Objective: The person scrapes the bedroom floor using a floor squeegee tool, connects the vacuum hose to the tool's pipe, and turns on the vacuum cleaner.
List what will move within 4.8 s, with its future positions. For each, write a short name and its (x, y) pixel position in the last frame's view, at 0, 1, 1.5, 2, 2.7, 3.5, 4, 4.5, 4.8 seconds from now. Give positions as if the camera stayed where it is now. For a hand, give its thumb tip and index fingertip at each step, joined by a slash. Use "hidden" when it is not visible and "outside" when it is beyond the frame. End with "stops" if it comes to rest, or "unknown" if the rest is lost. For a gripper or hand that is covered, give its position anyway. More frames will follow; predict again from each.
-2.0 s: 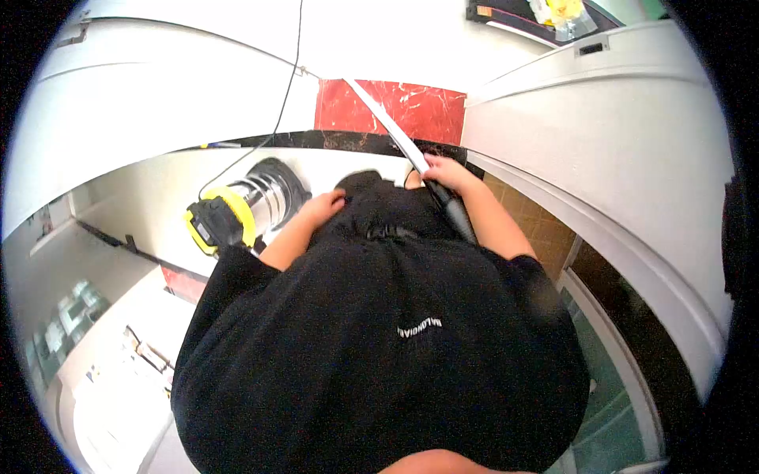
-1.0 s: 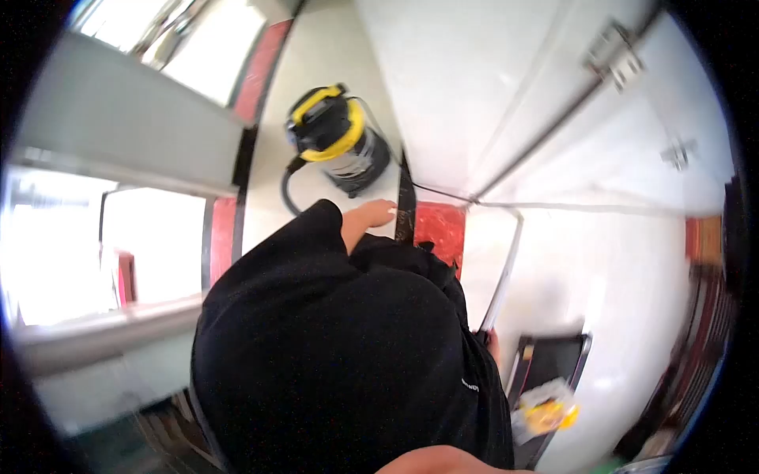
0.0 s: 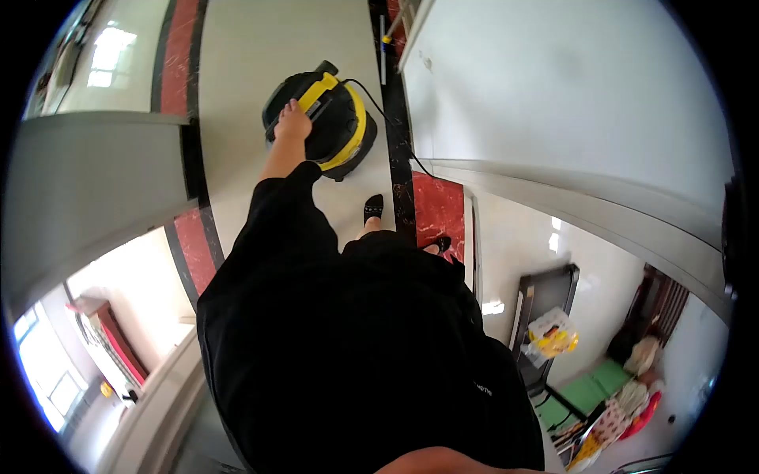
yellow and black canister vacuum cleaner: (320, 122) (343, 191) (342, 205) (307, 192) (286, 179) stops
metal vacuum wand with grey hose: (477, 251) (473, 287) (442, 293) (430, 246) (418, 211) (410, 183) (413, 194) (413, 191) (411, 178)
left hand: (302, 115)/(292, 99) (333, 201)/(320, 190) (332, 218)/(317, 209) (288, 195)/(273, 185) (266, 179)/(250, 175) (270, 182)/(253, 180) stops
right hand: (468, 300)/(467, 295) (459, 358)/(466, 343) (448, 365)/(452, 344) (433, 319)/(449, 291) (417, 269)/(433, 246) (406, 232)/(422, 213) (412, 259)/(427, 239) (410, 248)/(422, 233) (410, 237)/(420, 222)

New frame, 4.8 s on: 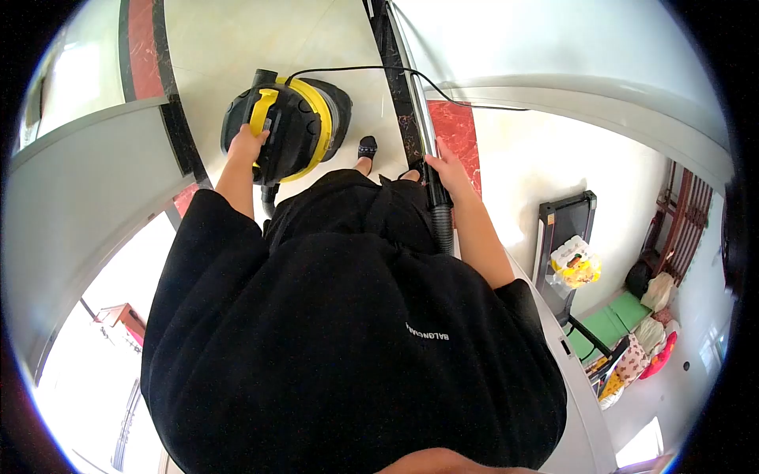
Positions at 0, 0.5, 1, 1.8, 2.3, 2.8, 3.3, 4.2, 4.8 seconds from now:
yellow and black canister vacuum cleaner: (285, 127) (287, 128) (290, 130) (370, 161) (480, 208) (565, 237) (569, 229) stops
metal vacuum wand with grey hose: (419, 97) (435, 135) (444, 170) (453, 266) (449, 287) (439, 297) (453, 307) (397, 220) (387, 170)
left hand: (267, 131)/(248, 132) (267, 132)/(248, 130) (265, 134)/(246, 130) (334, 160)/(338, 127) (456, 201)/(466, 174) (546, 224)/(568, 212) (339, 211)/(337, 194) (231, 219)/(229, 210) (275, 192)/(276, 181)
right hand: (427, 159)/(435, 143) (450, 205)/(454, 186) (457, 256)/(462, 236) (440, 339)/(449, 320) (417, 355)/(428, 339) (399, 364)/(409, 350) (404, 371)/(416, 359) (397, 283)/(415, 262) (387, 218)/(381, 219)

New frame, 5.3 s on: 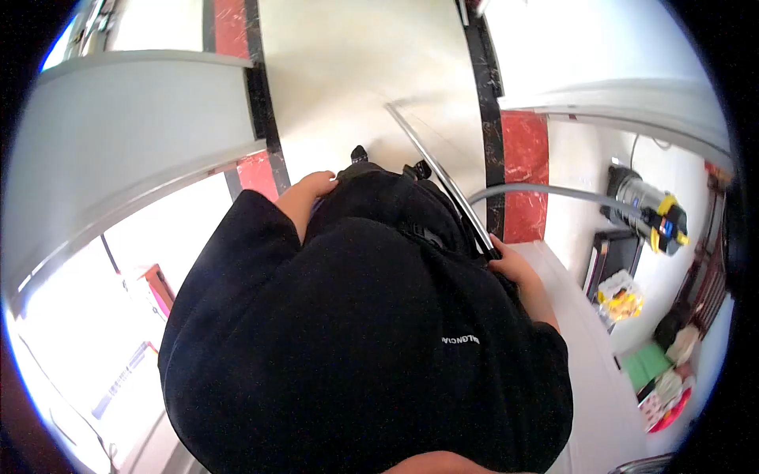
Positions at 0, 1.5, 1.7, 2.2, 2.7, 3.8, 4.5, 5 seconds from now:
metal vacuum wand with grey hose: (444, 175) (249, 35) (247, 29) (243, 37) (245, 72) (241, 113) (248, 101) (238, 51)
left hand: (341, 182)/(338, 175) (264, 123)/(268, 125) (252, 88)/(256, 90) (258, 48)/(250, 38) (267, 77)/(270, 68) (271, 109)/(276, 110) (256, 126)/(260, 127) (248, 139)/(252, 139)
right hand: (489, 265)/(491, 232) (298, 23)/(290, 19) (296, 11)/(288, 11) (291, 21)/(284, 18) (278, 56)/(272, 48) (270, 81)/(264, 81) (283, 81)/(287, 72) (270, 46)/(269, 38)

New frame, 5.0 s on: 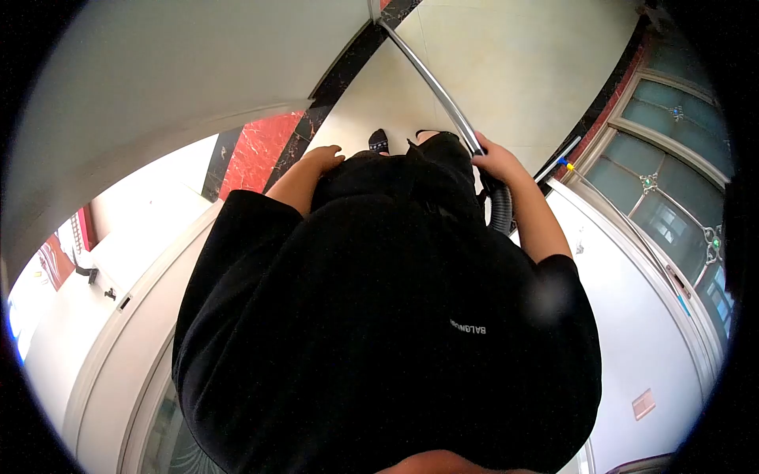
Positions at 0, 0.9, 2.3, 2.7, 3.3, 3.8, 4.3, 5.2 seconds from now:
metal vacuum wand with grey hose: (441, 94) (482, 65) (589, 141) (608, 148) (621, 133) (642, 113) (622, 132) (620, 140)
left hand: (343, 158)/(340, 149) (434, 109)/(426, 100) (530, 29)/(521, 26) (589, 77)/(581, 73) (590, 45)/(583, 41) (620, 50)/(612, 47) (599, 27)/(590, 23) (612, 46)/(606, 42)
right hand: (475, 164)/(474, 132) (511, 130)/(507, 105) (565, 181)/(570, 185) (589, 180)/(593, 179) (610, 167)/(612, 166) (630, 122)/(631, 126) (612, 143)/(612, 152) (608, 137)/(606, 150)

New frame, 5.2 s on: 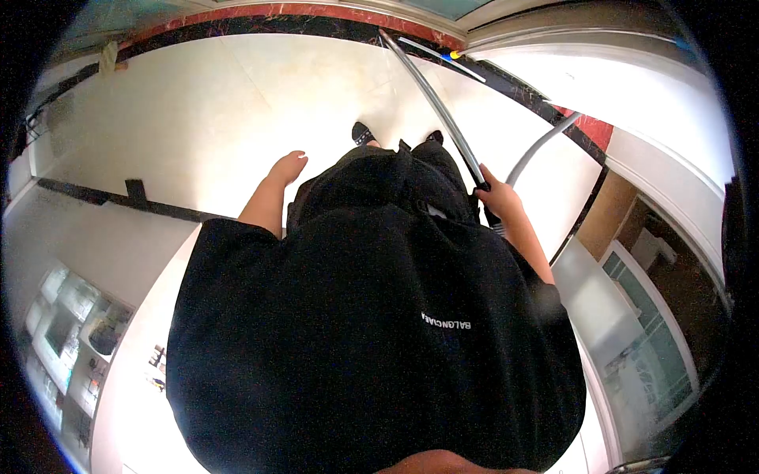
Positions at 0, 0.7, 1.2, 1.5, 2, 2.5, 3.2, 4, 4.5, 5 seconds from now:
metal vacuum wand with grey hose: (441, 110) (497, 135) (527, 153) (534, 146) (518, 118) (515, 98) (529, 111) (465, 88) (425, 47) (435, 59)
floor squeegee with blue grip: (575, 34) (552, 36) (567, 3) (527, 19) (483, 30) (409, 74) (404, 57) (321, 32) (250, 80) (232, 83)
left hand: (307, 159)/(303, 154) (606, 38)/outside outside outside outside (302, 71)/(321, 83) (349, 26)/(336, 44) (312, 11)/(295, 9) (205, 79)/(213, 82) (190, 77)/(195, 79)
right hand: (480, 195)/(484, 166) (528, 227)/(530, 199) (554, 241)/(555, 214) (564, 230)/(563, 202) (553, 192)/(548, 167) (547, 160)/(544, 141) (551, 178)/(550, 164) (506, 157)/(505, 134) (463, 104)/(464, 83) (474, 123)/(478, 97)

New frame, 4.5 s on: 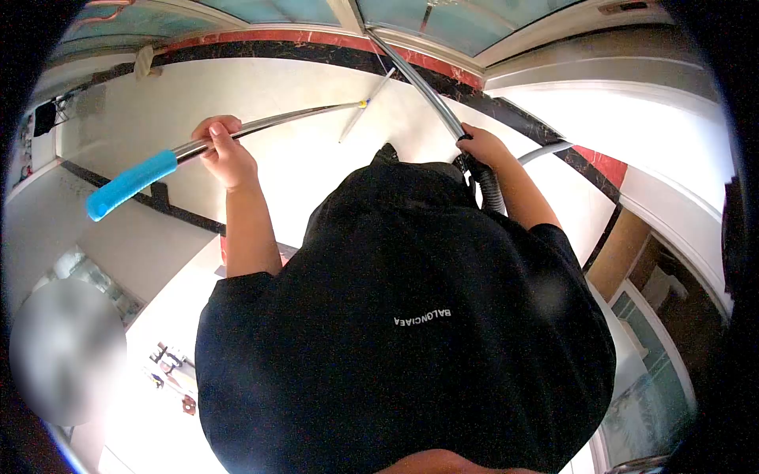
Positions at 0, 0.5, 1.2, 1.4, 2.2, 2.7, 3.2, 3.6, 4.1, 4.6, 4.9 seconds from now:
metal vacuum wand with grey hose: (425, 89) (438, 99) (417, 102) (415, 102) (492, 164) (495, 172) (496, 181) (493, 185) (479, 177) (477, 207) (489, 212)
floor squeegee with blue grip: (251, 127) (239, 126) (238, 123) (238, 125) (250, 104) (267, 95) (272, 91) (274, 90) (278, 94) (287, 94) (295, 90)
left hand: (213, 126)/(222, 126) (203, 120)/(208, 120) (199, 116)/(207, 120) (201, 115)/(208, 120) (194, 91)/(200, 95) (216, 74)/(220, 79) (229, 66)/(230, 73) (234, 64)/(235, 68) (248, 68)/(245, 72) (261, 68)/(261, 69) (275, 65)/(270, 65)
right hand: (459, 147)/(463, 124) (471, 164)/(479, 138) (451, 160)/(456, 141) (449, 162)/(452, 136) (497, 242)/(509, 226) (488, 243)/(499, 234) (489, 257)/(499, 248) (479, 264)/(496, 249) (487, 260)/(500, 243) (508, 291)/(518, 270) (513, 299)/(523, 275)

